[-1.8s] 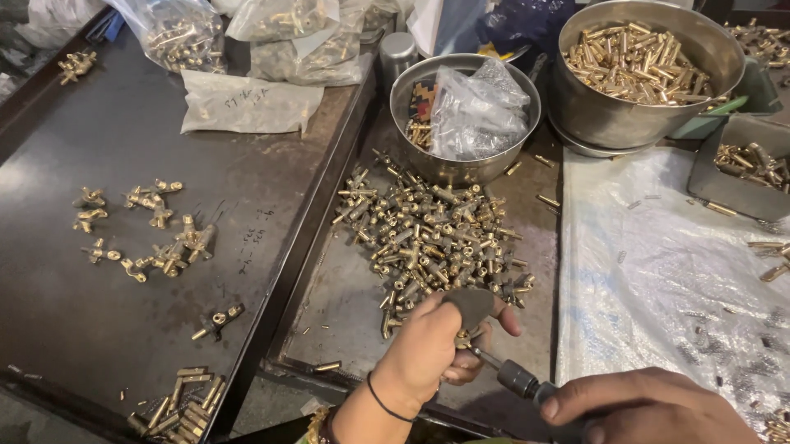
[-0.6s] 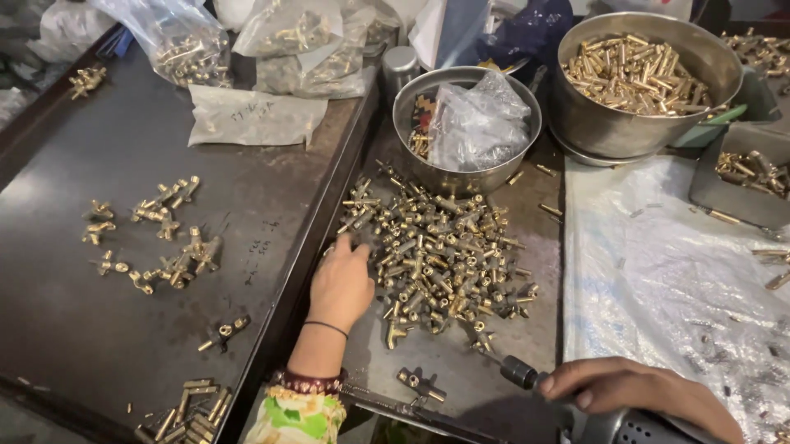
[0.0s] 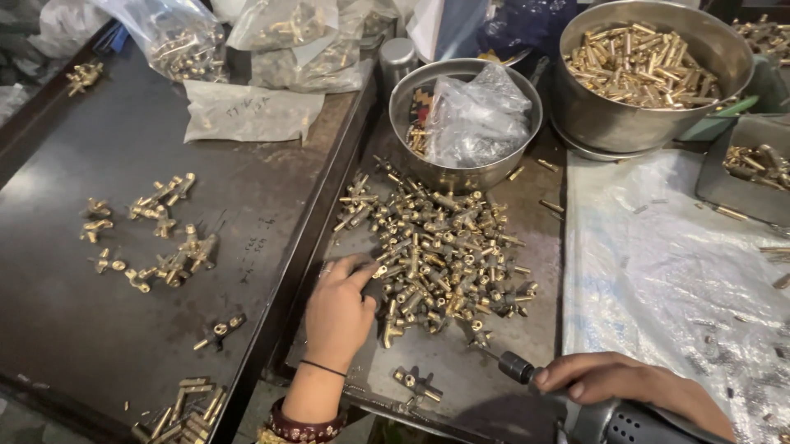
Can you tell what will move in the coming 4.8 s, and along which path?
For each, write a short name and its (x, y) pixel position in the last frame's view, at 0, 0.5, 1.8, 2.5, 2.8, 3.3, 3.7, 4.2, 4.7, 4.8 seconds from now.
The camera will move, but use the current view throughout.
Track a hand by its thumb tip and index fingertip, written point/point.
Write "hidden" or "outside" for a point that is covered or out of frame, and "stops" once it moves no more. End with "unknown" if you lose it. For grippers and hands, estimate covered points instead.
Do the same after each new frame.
gray electric rotary tool: (623, 423) (610, 414) (641, 406) (616, 437) (597, 439) (595, 436) (647, 407) (631, 415) (639, 420) (640, 419)
brass valve fitting: (374, 273) (435, 324) (462, 335) (469, 344) (471, 349) (468, 359) (245, 259) (178, 235) stops
brass valve fitting: hidden (350, 272) (350, 272) (350, 272) (350, 272) (350, 272) (350, 272) (340, 289) (437, 327) (443, 329)
left hand: (365, 296)/(373, 262) (440, 278)/(442, 302) (464, 295)/(478, 325) (468, 309)/(493, 322) (472, 307)/(496, 328) (476, 317)/(498, 335) (269, 266)/(260, 227) (349, 319)/(356, 289) (440, 292)/(441, 313) (450, 292)/(449, 319)
right hand: (640, 420)/(578, 394) (608, 414)/(567, 386) (588, 428)/(601, 358) (608, 432)/(586, 417) outside/(589, 432) outside/(587, 438) (610, 410)/(606, 364) (601, 429)/(592, 378) (614, 428)/(598, 385) (610, 428)/(600, 384)

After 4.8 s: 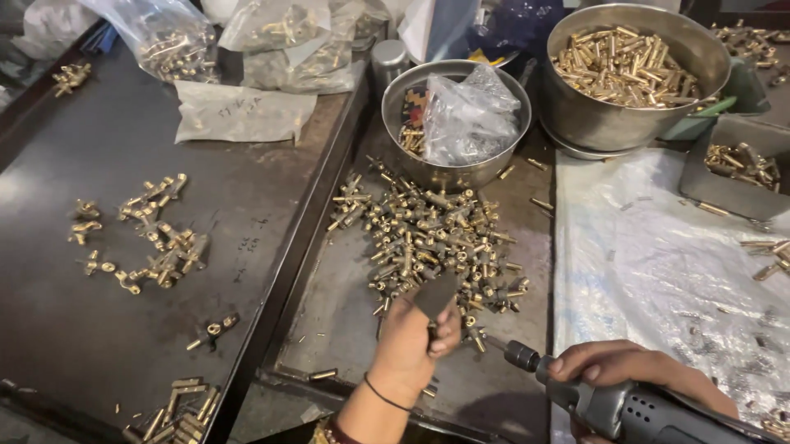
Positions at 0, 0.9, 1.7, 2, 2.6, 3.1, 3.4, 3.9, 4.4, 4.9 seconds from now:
gray electric rotary tool: (630, 412) (622, 409) (635, 389) (632, 385) (632, 382) (633, 380) (621, 387) (613, 381) (614, 385) (598, 382)
brass valve fitting: (436, 327) (460, 335) (457, 342) (458, 343) (466, 345) (468, 342) (436, 317) (203, 225) stops
left hand: (443, 289)/(442, 316) (465, 293)/(482, 334) (450, 300)/(479, 321) (452, 302)/(476, 321) (459, 312)/(479, 326) (463, 305)/(485, 328) (428, 294)/(446, 299) (321, 266)/(337, 255) (364, 321)/(357, 280) (354, 294)/(346, 259)
right hand: (600, 421)/(591, 378) (618, 398)/(580, 379) (587, 422)/(587, 353) (646, 411)/(641, 344) unknown

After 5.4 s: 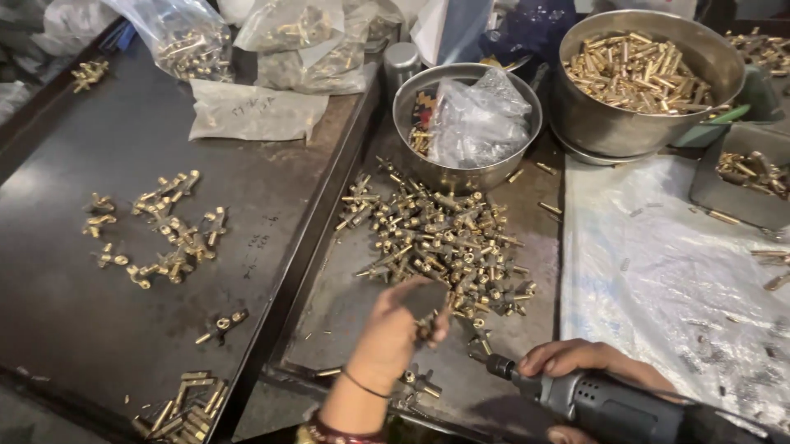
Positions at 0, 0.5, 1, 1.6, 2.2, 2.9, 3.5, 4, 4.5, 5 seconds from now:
gray electric rotary tool: (590, 402) (625, 415) (633, 421) (648, 411) (653, 386) (644, 405) (627, 406) (629, 411) (621, 412) (628, 414)
brass valve fitting: (426, 328) (481, 340) (475, 331) (467, 331) (472, 339) (439, 312) (227, 252) stops
brass valve fitting: (374, 269) (374, 269) (374, 269) (374, 269) (374, 269) (374, 269) (366, 276) (471, 347) (477, 336) (473, 329)
left hand: (430, 303)/(437, 297) (483, 303)/(498, 334) (465, 286)/(495, 329) (464, 292)/(488, 315) (458, 294)/(492, 311) (420, 275)/(444, 280) (355, 291)/(360, 270) (475, 310)/(482, 315) (478, 298)/(491, 333) (464, 287)/(490, 326)
right hand: (551, 426)/(551, 374) (574, 432)/(583, 374) (619, 414)/(591, 386) (591, 433)/(601, 371) (613, 409)/(608, 342) (587, 417)/(601, 359) (579, 421)/(587, 363) (574, 419)/(588, 367) stops

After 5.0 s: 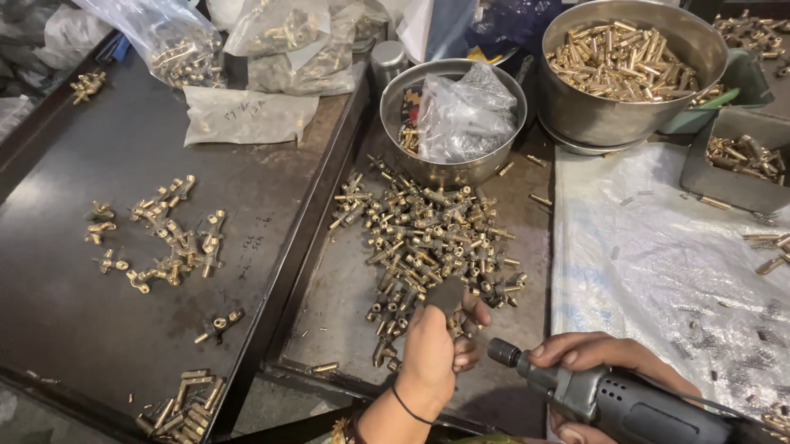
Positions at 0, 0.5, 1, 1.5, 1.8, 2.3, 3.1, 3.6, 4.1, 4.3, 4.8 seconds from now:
gray electric rotary tool: (607, 400) (616, 390) (614, 388) (612, 394) (616, 384) (606, 378) (596, 382) (585, 384) (577, 386) stops
brass valve fitting: (459, 323) (460, 329) (465, 333) (466, 337) (474, 339) (310, 268) (249, 242) stops
left hand: (449, 282)/(475, 319) (452, 292)/(474, 311) (452, 294)/(474, 315) (457, 305)/(476, 319) (467, 301)/(487, 325) (263, 259)/(304, 235) (390, 263)/(379, 242) (390, 284)/(384, 253) (386, 276)/(380, 255) stops
right hand: (555, 411)/(567, 359) (569, 412)/(575, 352) (568, 412)/(572, 353) (567, 421)/(565, 362) (573, 405)/(576, 349) (562, 402)/(564, 348) (553, 409)/(558, 358) (546, 407)/(547, 359) (541, 406)/(540, 359) stops

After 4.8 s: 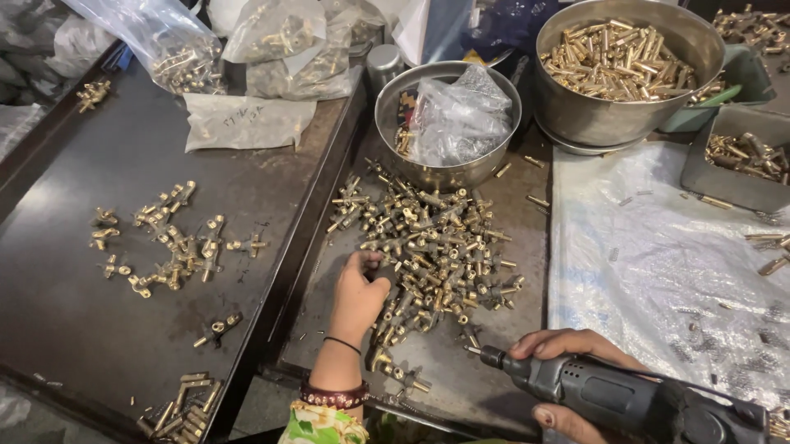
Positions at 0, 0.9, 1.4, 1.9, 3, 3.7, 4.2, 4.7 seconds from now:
gray electric rotary tool: (574, 384) (575, 385) (579, 387) (623, 384) (628, 396) (628, 390) (613, 385) (607, 384)
brass valve fitting: (374, 268) (374, 274) (336, 267) (462, 344) (451, 347) (375, 279) hidden hidden
left hand: (382, 277)/(378, 257) (372, 302)/(370, 269) (352, 277)/(357, 254) (464, 302)/(478, 329) (447, 302)/(493, 324) (316, 281)/(363, 248) (378, 302)/(376, 263) (371, 276)/(378, 256)
right hand: (538, 403)/(538, 356) (537, 407)/(539, 359) (544, 408)/(544, 361) (575, 412)/(579, 347) (584, 425)/(582, 357) (589, 416)/(583, 352) (575, 411)/(572, 349) (569, 407)/(566, 353)

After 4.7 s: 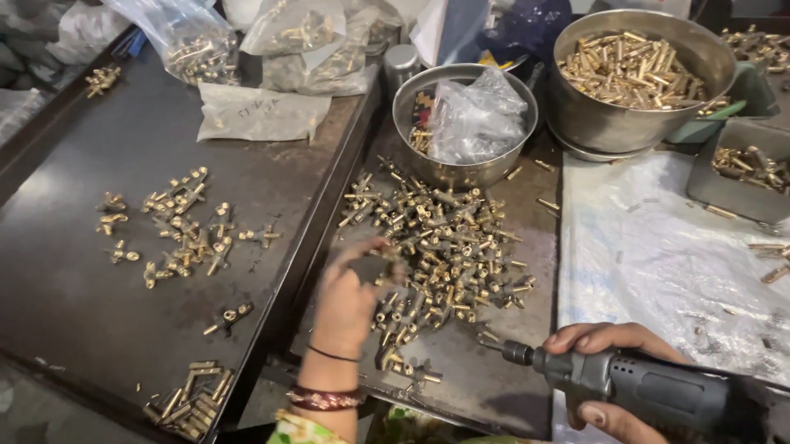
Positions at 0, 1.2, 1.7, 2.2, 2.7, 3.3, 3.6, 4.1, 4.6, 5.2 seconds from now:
gray electric rotary tool: (623, 381) (615, 393) (610, 386) (612, 386) (607, 384) (603, 383) (602, 383) (617, 390) (626, 401) (622, 408)
brass valve fitting: (391, 268) (482, 339) stops
left hand: (386, 268)/(393, 249) (482, 303)/(495, 334) (483, 307)/(494, 336) (483, 306)/(494, 335) (484, 307)/(497, 334) (487, 312)/(499, 333) (486, 313)/(498, 335) (485, 302)/(497, 333) stops
right hand: (584, 403)/(582, 349) (571, 413)/(576, 360) (568, 407)/(572, 355) (568, 405)/(572, 354) (565, 405)/(568, 353) (561, 404)/(566, 354) (562, 405)/(565, 354) (573, 412)/(579, 355) (574, 419)/(583, 364) (571, 426)/(579, 370)

